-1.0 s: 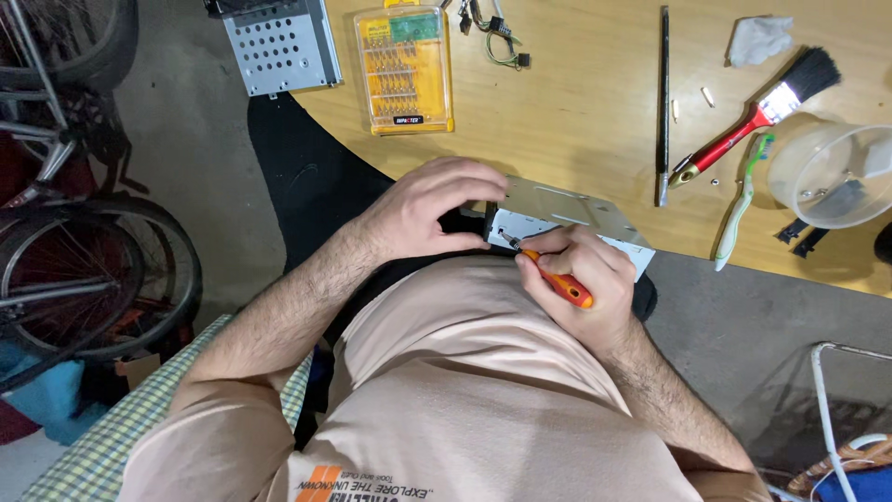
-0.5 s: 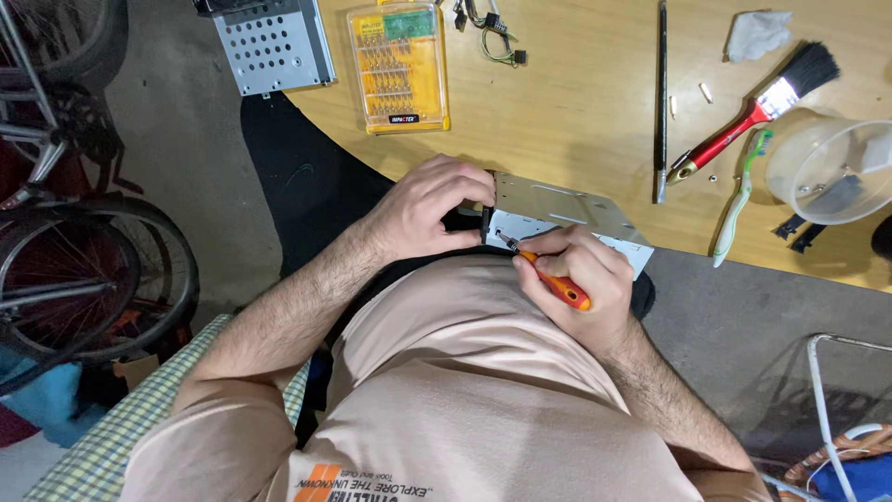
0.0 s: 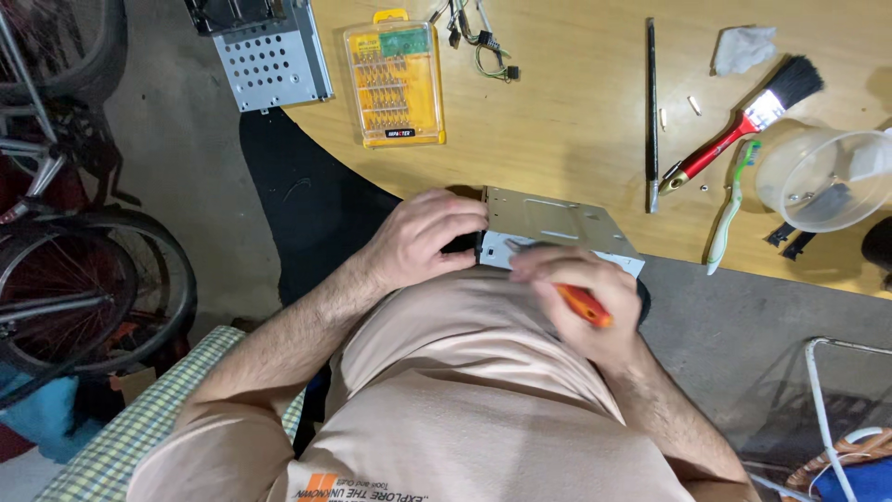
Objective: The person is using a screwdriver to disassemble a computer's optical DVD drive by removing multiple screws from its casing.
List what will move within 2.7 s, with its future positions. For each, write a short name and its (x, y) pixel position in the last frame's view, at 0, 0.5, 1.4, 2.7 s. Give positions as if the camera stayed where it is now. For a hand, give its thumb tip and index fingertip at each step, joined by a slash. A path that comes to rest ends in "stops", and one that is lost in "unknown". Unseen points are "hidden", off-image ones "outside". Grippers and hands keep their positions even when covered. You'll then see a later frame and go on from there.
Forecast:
silver optical DVD drive: (555, 231) (556, 227) (551, 209) (547, 215)
red and orange screwdriver: (569, 293) (633, 264) (599, 242) (598, 247)
left hand: (485, 258)/(487, 225) (481, 248)/(489, 233) (483, 215)/(484, 195) (514, 173)/(511, 163)
right hand: (525, 281)/(531, 279) (608, 249)/(598, 240) (574, 233)/(571, 227) (567, 237)/(563, 225)

